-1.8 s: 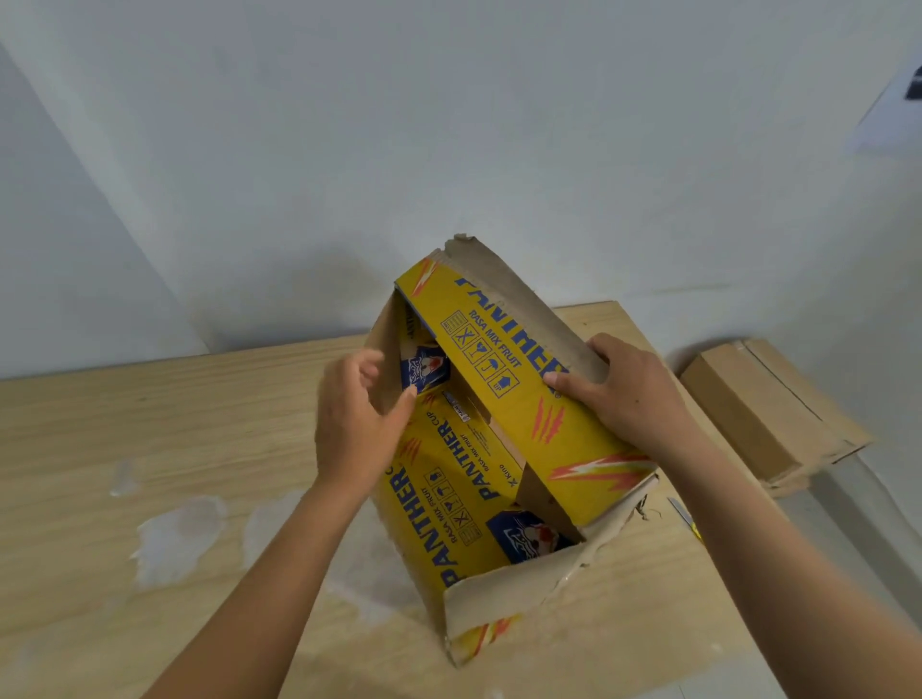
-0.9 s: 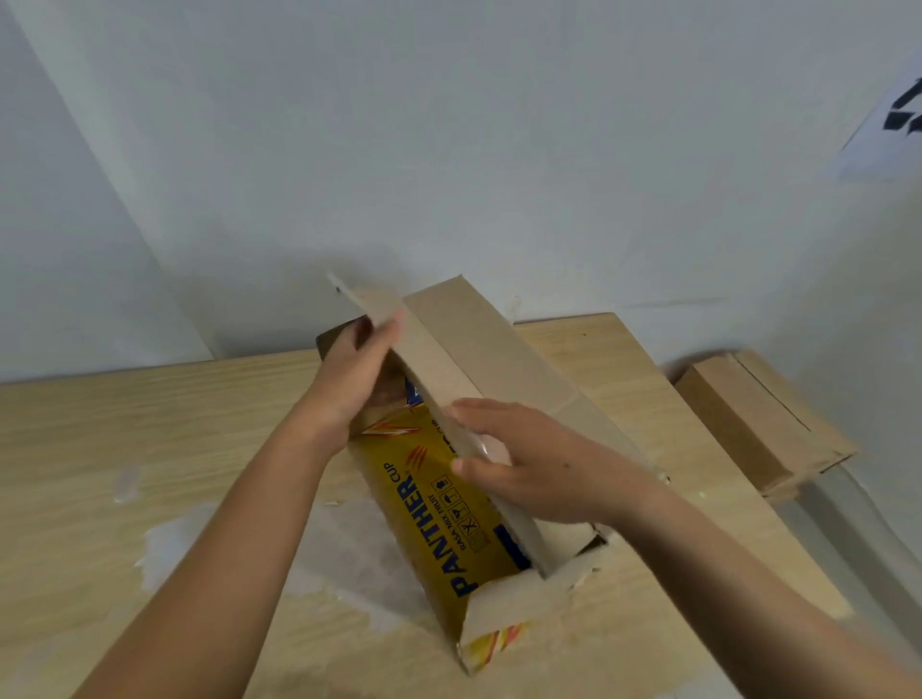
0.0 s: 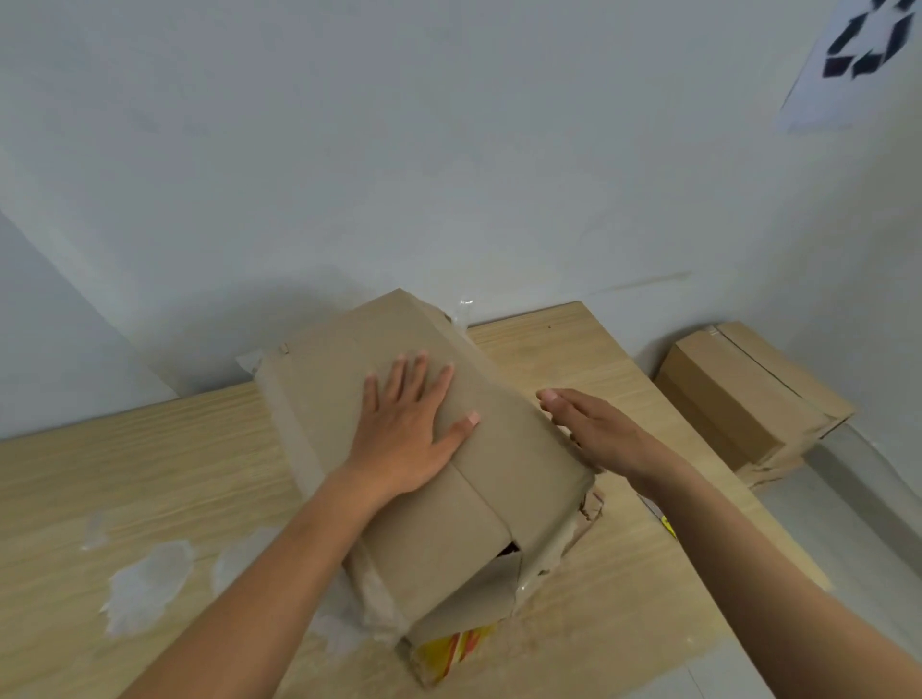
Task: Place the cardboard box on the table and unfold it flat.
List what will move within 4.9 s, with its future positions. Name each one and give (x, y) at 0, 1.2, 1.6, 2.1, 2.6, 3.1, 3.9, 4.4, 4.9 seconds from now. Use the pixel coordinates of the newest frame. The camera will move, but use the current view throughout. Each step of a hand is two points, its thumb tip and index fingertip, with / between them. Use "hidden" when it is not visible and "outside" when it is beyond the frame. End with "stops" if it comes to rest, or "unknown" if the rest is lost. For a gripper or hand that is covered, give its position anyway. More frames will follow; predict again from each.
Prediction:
cardboard box with yellow printed inside: (432, 468) (424, 457) (437, 453) (442, 444) (444, 443) (445, 448) (461, 470) (479, 466) (487, 455)
left hand: (479, 412)/(450, 355) (360, 305)/(323, 281) (451, 353)/(416, 323) (444, 355)/(413, 320) (444, 348)/(405, 317) (432, 351)/(401, 318) (434, 350)/(408, 325) (413, 303)/(373, 318) (593, 304)/(519, 273)
right hand: (543, 390)/(528, 396) (479, 473)/(448, 409) (456, 497)/(441, 448) (450, 362)/(443, 346) (457, 304)/(453, 291) (477, 383)/(465, 409) (579, 377)/(559, 406) (630, 409)/(629, 432) (707, 384)/(636, 406)

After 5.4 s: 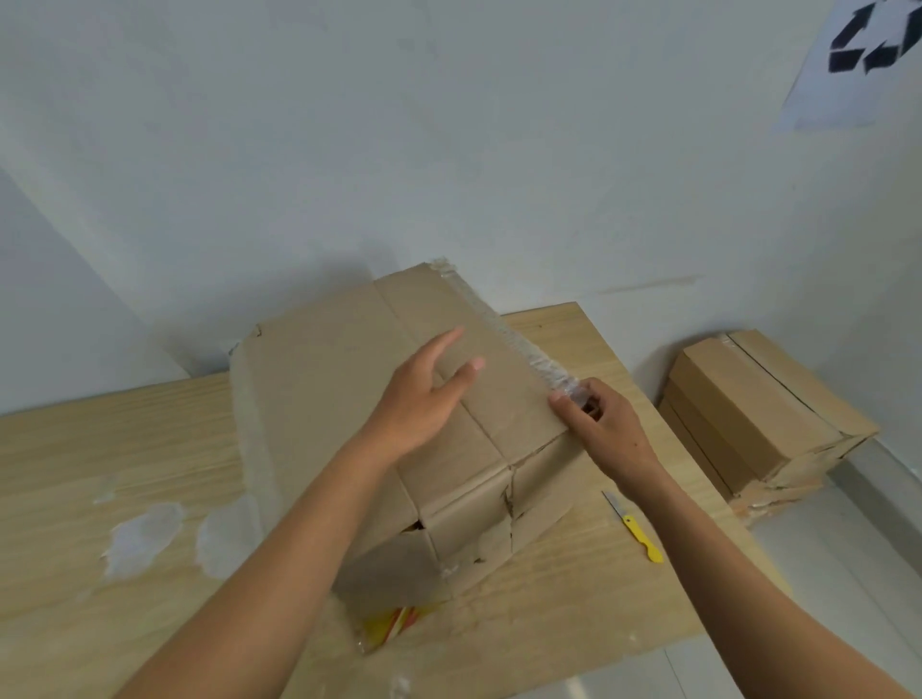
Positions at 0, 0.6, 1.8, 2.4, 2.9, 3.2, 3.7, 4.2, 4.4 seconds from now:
cardboard box with yellow printed inside: (411, 440) (414, 443) (328, 483) (344, 495) (347, 491) (352, 490) (356, 485) (361, 476) (364, 483)
left hand: (479, 359)/(463, 323) (291, 454)/(303, 467) (231, 464)/(217, 468) (348, 577)/(348, 538) (347, 565)/(348, 533) (350, 484)/(346, 452) (356, 431)/(354, 410) (360, 369)/(356, 351) (360, 369)/(354, 351)
right hand: (549, 394)/(566, 417) (540, 376)/(547, 404) (415, 431)/(427, 444) (359, 556)/(365, 529) (355, 550)/(366, 527) (358, 473)/(374, 441) (363, 417)/(377, 398) (363, 369)/(374, 347) (367, 370)/(375, 346)

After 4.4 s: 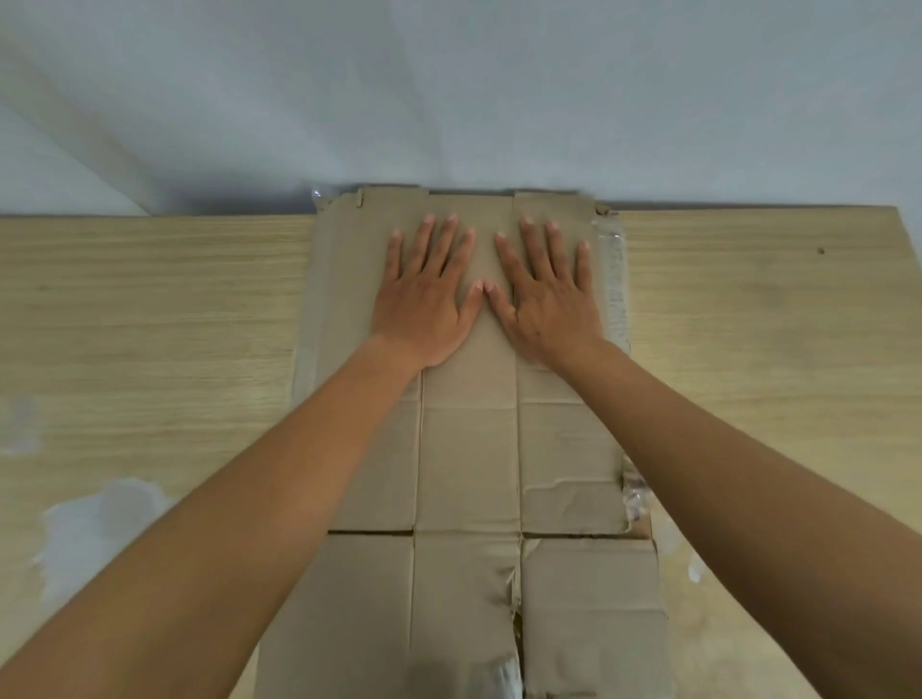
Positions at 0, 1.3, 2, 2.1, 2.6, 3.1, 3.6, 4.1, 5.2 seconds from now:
cardboard box with yellow printed inside: (468, 497) (466, 552) (406, 609) (368, 615) (23, 628) outside outside outside outside
left hand: (482, 283)/(464, 230) (417, 682)/(393, 577) (209, 660)/(183, 599) (159, 681)/(129, 619) outside outside outside outside outside/(232, 666)
right hand: (490, 281)/(506, 229) (497, 672)/(526, 580) (575, 686)/(604, 615) (539, 688)/(567, 616) (148, 661)/(189, 575) outside/(31, 578) outside outside outside

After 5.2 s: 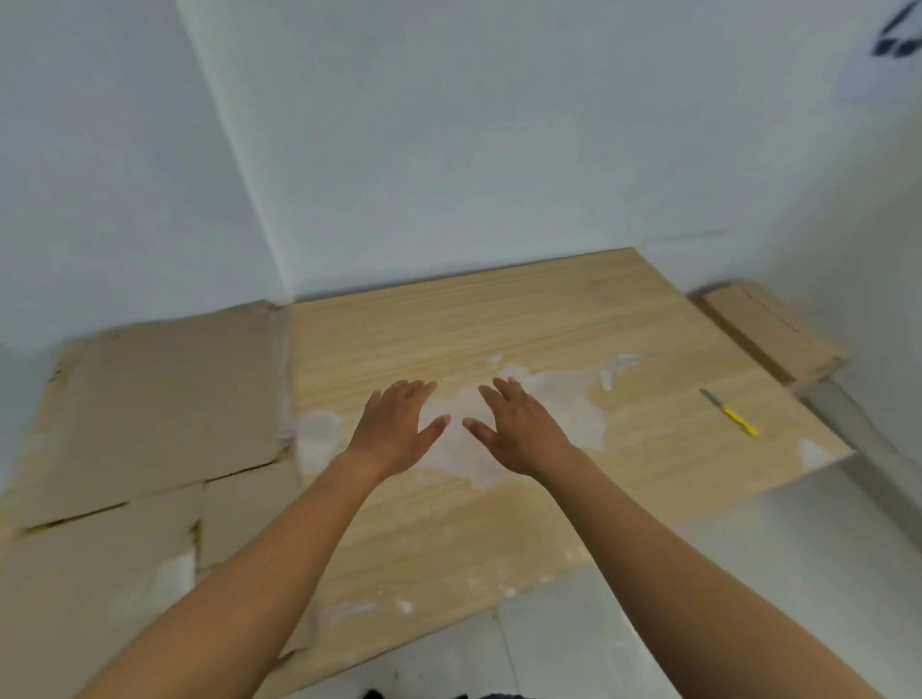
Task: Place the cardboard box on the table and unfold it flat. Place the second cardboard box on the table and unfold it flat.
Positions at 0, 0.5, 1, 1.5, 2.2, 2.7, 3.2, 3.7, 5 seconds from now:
taped plain brown cardboard box: (771, 331) (771, 331) (771, 331) (771, 331) (774, 327) (782, 321) (869, 284) (878, 330) (527, 357)
left hand: (446, 412)/(432, 377) (783, 460)/(759, 418) outside (889, 329)/(859, 315) (775, 328)/(747, 326) (785, 323)/(756, 326) (880, 290)/(826, 291) (918, 349)/(849, 352) (509, 348)/(459, 349)
right hand: (466, 416)/(484, 381) (834, 468)/(837, 439) outside outside (809, 314)/(805, 317) (817, 307)/(807, 311) (915, 272)/(894, 272) outside/(888, 304) (573, 338)/(578, 341)

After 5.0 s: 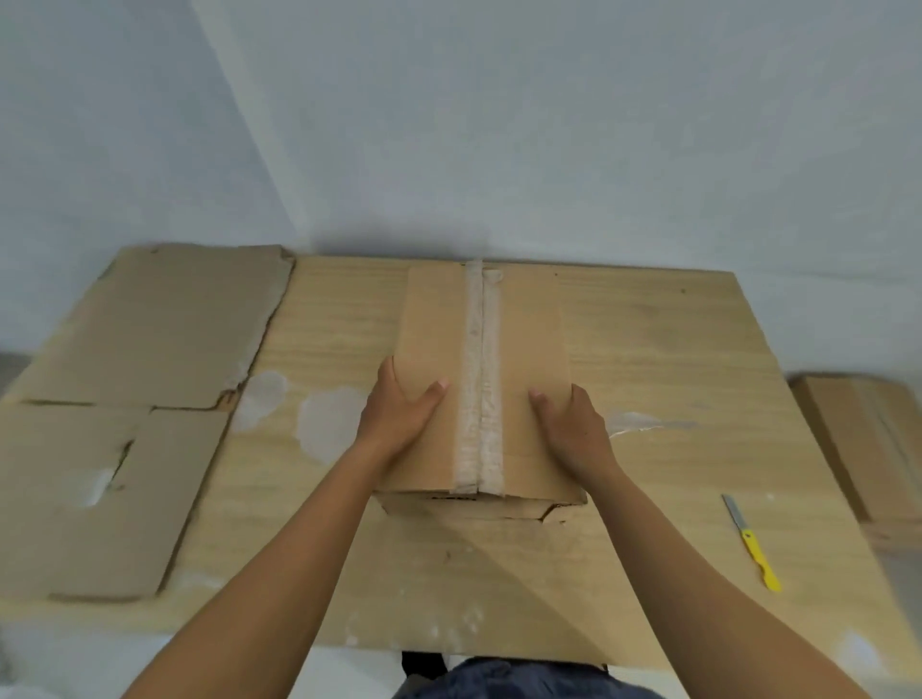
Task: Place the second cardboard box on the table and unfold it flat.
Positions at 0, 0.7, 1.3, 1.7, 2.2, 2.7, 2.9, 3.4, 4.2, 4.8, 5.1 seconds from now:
taped plain brown cardboard box: (481, 386) (485, 385) (479, 382) (490, 357) (458, 360) (455, 367) (421, 372) (434, 387) (484, 392) stops
yellow utility knife: (752, 543) (752, 543) (752, 543) (752, 543) (752, 543) (752, 543) (752, 543) (752, 543) (752, 543) (730, 525) (673, 433)
left hand: (445, 374)/(403, 355) (488, 387)/(442, 329) (485, 390)/(454, 338) (455, 348)/(443, 322) (420, 305)/(423, 302) (402, 334)/(440, 356) (355, 328)/(367, 330) (375, 367)/(351, 327) (489, 424)/(486, 372) (494, 426)/(482, 372) (495, 423)/(477, 375)
right hand: (535, 383)/(560, 385) (534, 386)/(563, 391) (533, 386)/(555, 383) (501, 352)/(534, 295) (436, 331)/(500, 306) (429, 355)/(471, 304) (371, 355)/(411, 322) (451, 395)/(517, 372) (576, 427)/(588, 414) (737, 534)/(748, 537) (670, 440)/(672, 427)

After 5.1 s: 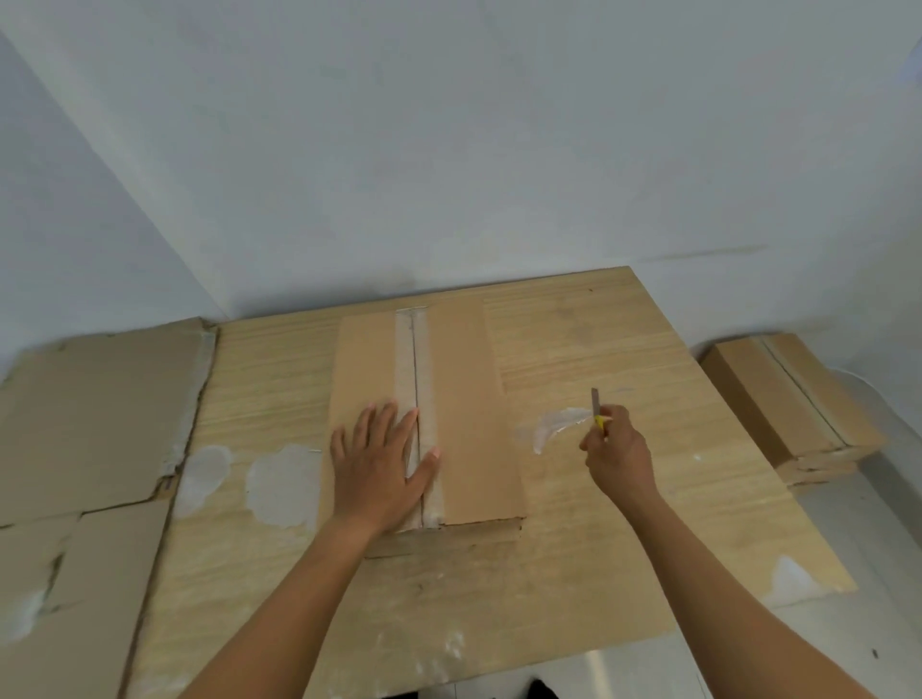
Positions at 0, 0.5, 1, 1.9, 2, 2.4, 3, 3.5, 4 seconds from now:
taped plain brown cardboard box: (422, 418) (408, 422) (398, 419) (404, 423) (401, 424) (416, 425) (408, 424) (431, 400) (412, 403)
yellow utility knife: (599, 419) (414, 358) (376, 310) (363, 430) (361, 449) (350, 541) (452, 449) (468, 410) (475, 406)
left hand: (435, 447)/(413, 406) (392, 419)/(394, 381) (383, 412)/(385, 375) (373, 409)/(388, 379) (371, 410)/(387, 375) (378, 405)/(385, 374) (395, 377)/(395, 354) (411, 335)/(401, 300) (359, 371)/(335, 341)
right hand: (596, 427)/(597, 414) (433, 362)/(448, 371) (415, 329)/(422, 328) (415, 413)/(430, 417) (416, 447)/(427, 455) (410, 535)/(411, 558) (482, 466)/(489, 452) (496, 432)/(501, 415) (501, 414)/(509, 388)

